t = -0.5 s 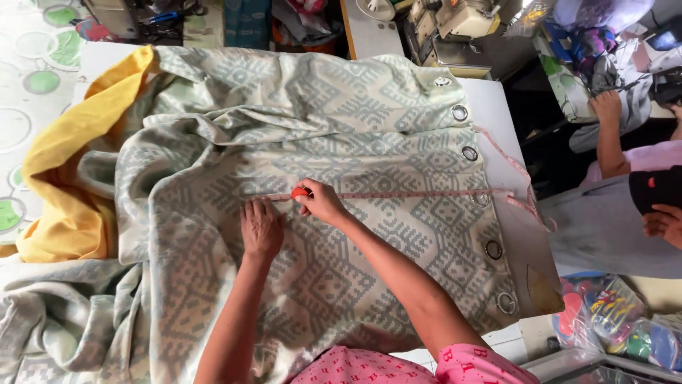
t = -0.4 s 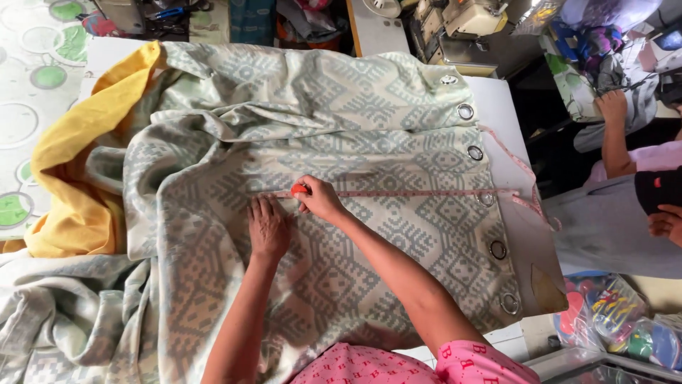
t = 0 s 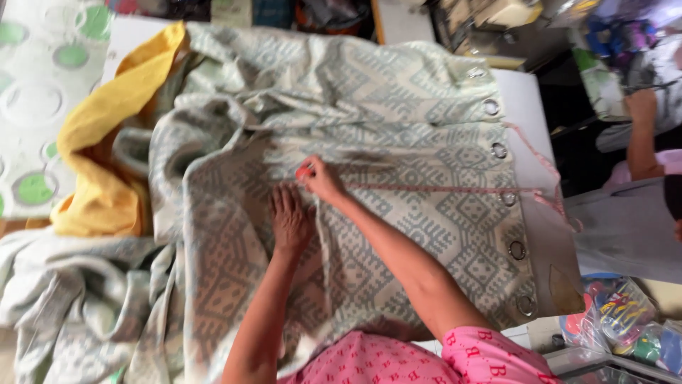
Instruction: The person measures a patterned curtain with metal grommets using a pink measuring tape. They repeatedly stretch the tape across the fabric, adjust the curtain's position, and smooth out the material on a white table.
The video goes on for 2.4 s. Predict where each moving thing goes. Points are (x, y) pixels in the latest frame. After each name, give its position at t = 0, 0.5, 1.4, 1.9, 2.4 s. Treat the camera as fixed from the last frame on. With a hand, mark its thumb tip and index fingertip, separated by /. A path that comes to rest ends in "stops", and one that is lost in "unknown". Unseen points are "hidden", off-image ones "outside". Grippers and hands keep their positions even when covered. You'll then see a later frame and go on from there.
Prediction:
small orange-red fabric marker: (304, 172) (291, 176) (282, 167) hidden hidden
pink measuring tape: (437, 189) (437, 189) (437, 189) (445, 190) (454, 192)
right hand: (304, 176)/(303, 168) (290, 178)/(289, 171) (281, 167)/(281, 161) (374, 179)/(377, 170) (399, 187)/(404, 189)

